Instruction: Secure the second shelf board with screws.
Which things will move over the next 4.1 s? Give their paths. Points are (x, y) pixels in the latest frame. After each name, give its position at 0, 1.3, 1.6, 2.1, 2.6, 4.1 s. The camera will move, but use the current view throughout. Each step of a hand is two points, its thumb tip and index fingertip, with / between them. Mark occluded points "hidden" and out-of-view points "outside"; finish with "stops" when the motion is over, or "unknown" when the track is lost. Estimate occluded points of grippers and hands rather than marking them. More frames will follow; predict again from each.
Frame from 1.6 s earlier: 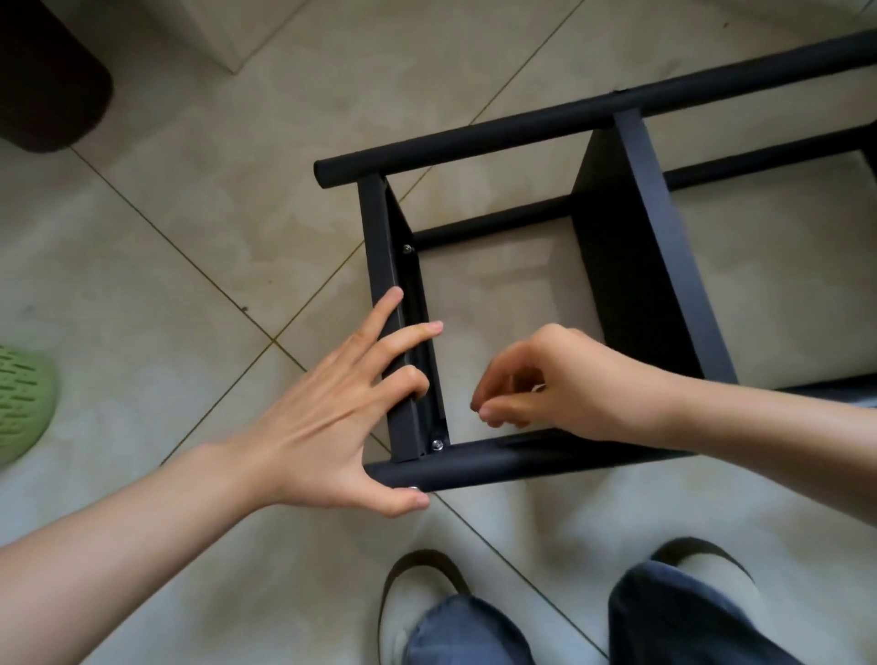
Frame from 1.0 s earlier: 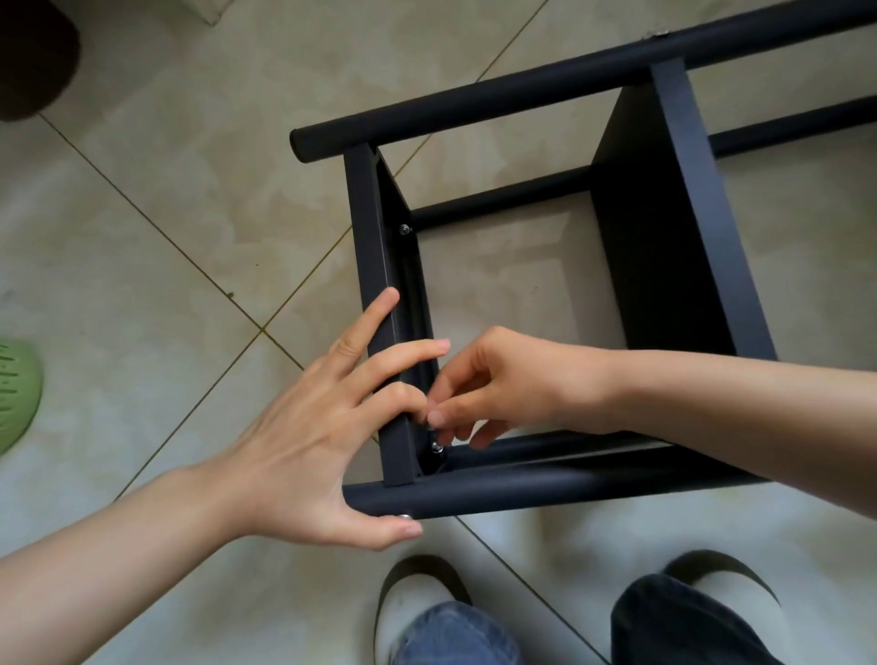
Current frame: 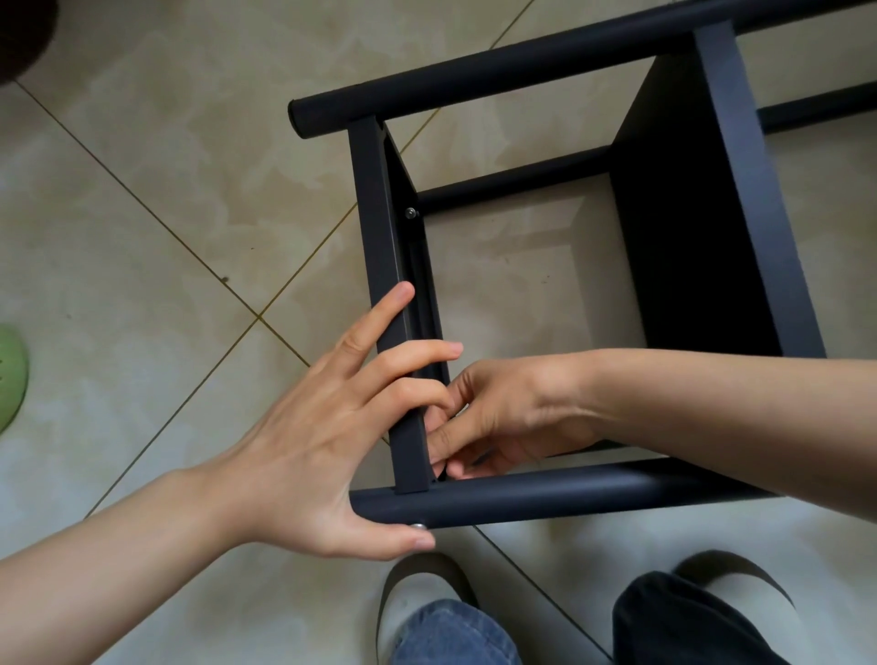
left hand: (443, 527)/(452, 400) (446, 533)/(439, 421) stops
right hand: (418, 464)/(427, 465) (419, 464)/(429, 476) (418, 463)/(434, 477) (414, 463)/(426, 478) (420, 465)/(427, 481) (422, 470)/(436, 482)

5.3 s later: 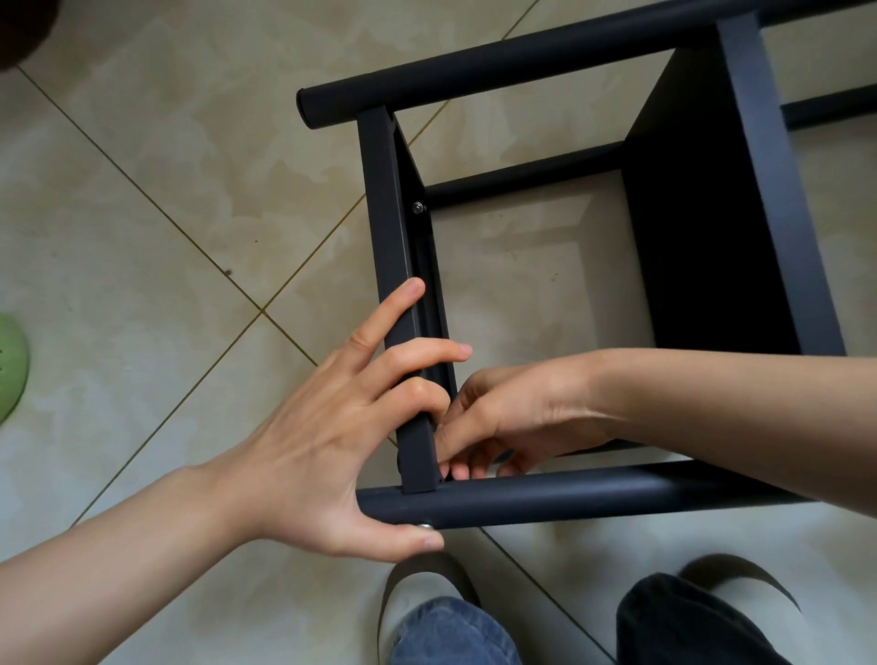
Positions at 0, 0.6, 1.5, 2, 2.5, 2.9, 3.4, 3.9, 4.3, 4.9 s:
black three-tier shelf rack: (724, 230) (722, 231) (723, 231) (732, 247) (797, 280) (861, 289) outside hidden hidden hidden
left hand: (452, 533)/(449, 417) (453, 532)/(450, 416) (452, 530)/(448, 416) (451, 532)/(448, 422) (454, 521)/(312, 368) (453, 510)/(443, 443) (441, 419)/(424, 435) unknown
right hand: (424, 469)/(438, 482) (433, 469)/(438, 479) (425, 465)/(439, 479) (442, 458)/(440, 472) (559, 482)/(537, 464) (672, 493)/(594, 446) (716, 477)/(613, 440) unknown

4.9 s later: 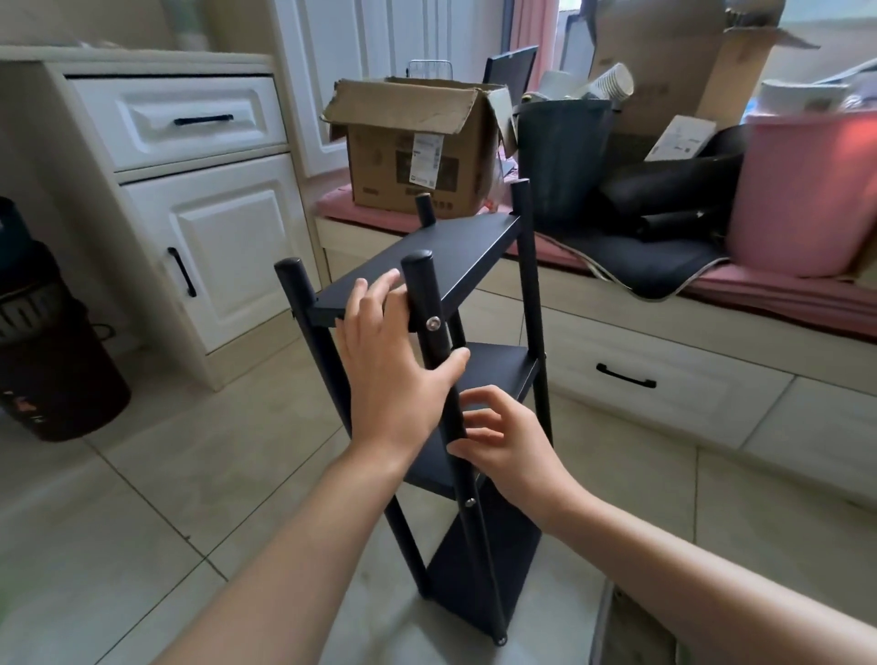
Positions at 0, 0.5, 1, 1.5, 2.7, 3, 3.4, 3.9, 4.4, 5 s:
black three-tier shelf rack: (452, 418) (450, 427) (440, 421) (449, 417) (507, 456) (509, 458) (507, 459) (501, 463) (505, 469) (519, 442)
left hand: (464, 347)/(418, 292) (426, 380)/(403, 307) (358, 381)/(342, 285) (337, 344)/(346, 239) (532, 353)/(557, 302) (521, 347)/(550, 301) (518, 351)/(545, 306) (529, 349)/(546, 307) (592, 408)/(557, 320) (647, 368)/(598, 300)
right hand: (452, 448)/(452, 411) (536, 374)/(545, 361) (566, 359)/(581, 337) (573, 366)/(575, 352) (569, 461)/(583, 433) (558, 459)/(573, 435) (552, 457)/(567, 432) (551, 454)/(563, 430) (547, 460)/(560, 442) (600, 440)/(600, 423)

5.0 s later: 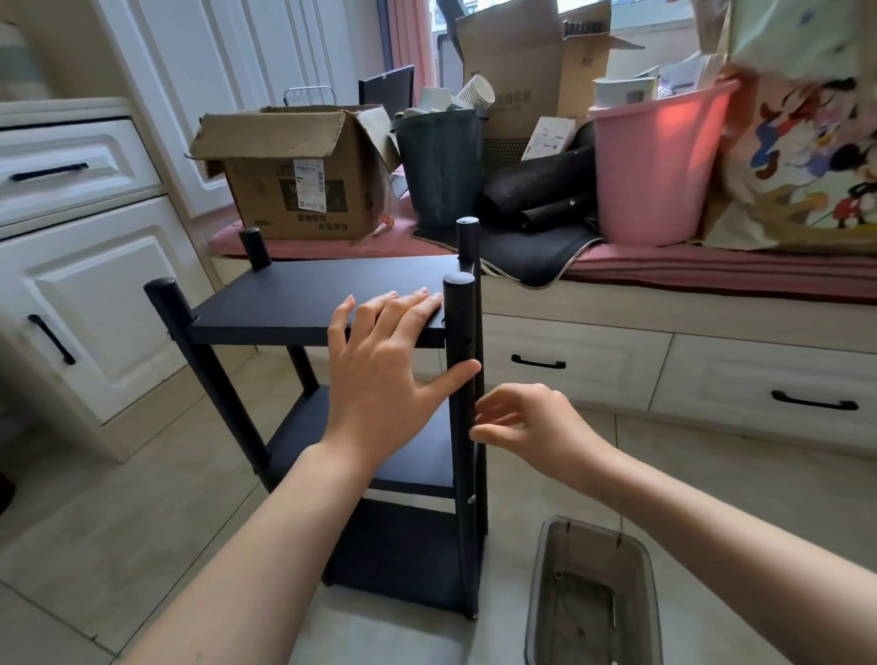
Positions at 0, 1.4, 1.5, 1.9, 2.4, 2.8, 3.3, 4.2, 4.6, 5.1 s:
black three-tier shelf rack: (384, 452) (439, 433) (444, 433) (447, 429) (444, 435) (410, 436) (354, 433) (351, 430) stops
silver screw: hidden hidden hidden hidden hidden hidden (540, 436) (483, 346) (481, 344) (471, 343)
left hand: (477, 357)/(436, 298) (467, 348)/(421, 311) (466, 349)/(420, 313) (462, 348)/(416, 317) (466, 350)/(420, 313) (474, 353)/(430, 308) (466, 369)/(434, 302) (423, 307)/(449, 321) (435, 314)/(452, 325) (438, 322)/(458, 335)
right hand: (469, 432)/(471, 416) (550, 637)/(542, 592) (554, 613)/(545, 580) (573, 567)/(565, 558) (562, 556)/(563, 557) (571, 564)/(568, 566) (550, 442)/(552, 438) (486, 363)/(497, 359) (481, 358)/(491, 353) (463, 353)/(473, 348)

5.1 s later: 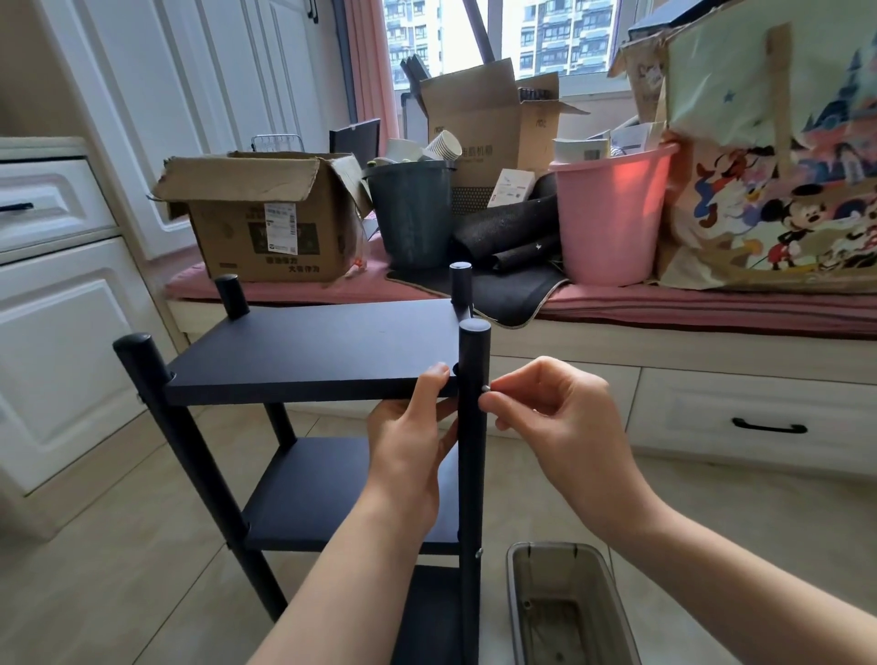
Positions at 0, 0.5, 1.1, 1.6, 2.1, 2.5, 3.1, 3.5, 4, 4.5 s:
right hand: (478, 400)/(488, 394) (480, 402)/(488, 394) (473, 399)/(491, 392) (483, 400)/(488, 394) (478, 399)/(491, 393) (481, 395)/(488, 390) (478, 397)/(491, 392) (483, 396)/(488, 394) (482, 392)/(487, 394) (480, 389)/(478, 360)

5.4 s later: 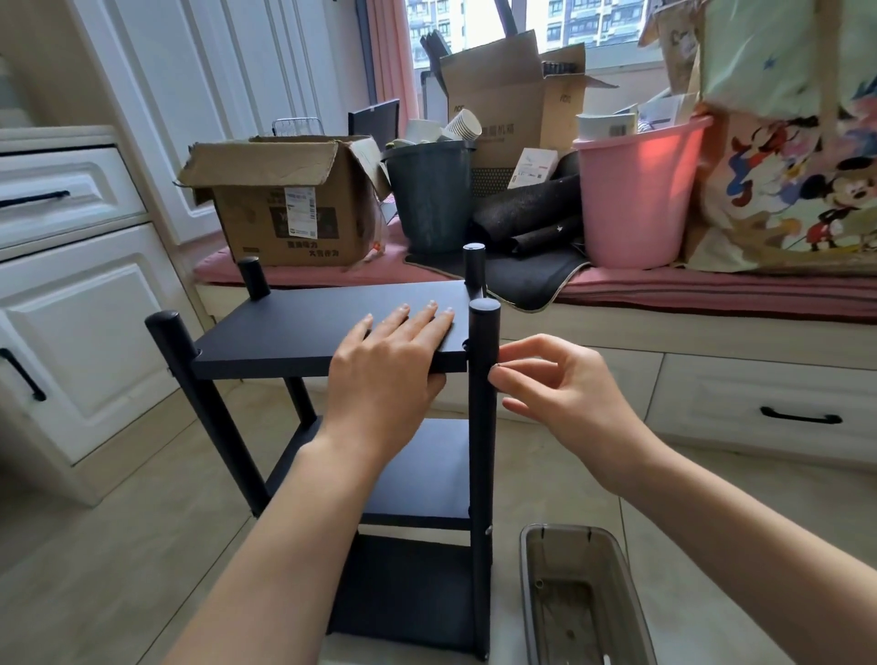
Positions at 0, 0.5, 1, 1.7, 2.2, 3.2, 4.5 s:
black three-tier shelf rack: (377, 466) (378, 470) (383, 473) (401, 460) (429, 459) (431, 455) (353, 458)
left hand: (440, 360)/(449, 291) (438, 376)/(449, 316) (490, 378)/(455, 312) (494, 354)/(453, 334) (488, 348)/(448, 340) (491, 350)/(451, 347) (451, 321)/(411, 302)
right hand: (490, 373)/(489, 361) (487, 381)/(490, 374) (498, 379)/(496, 369) (541, 430)/(521, 418) (556, 598)/(546, 589) (582, 641)/(575, 638) (454, 398)/(448, 416)

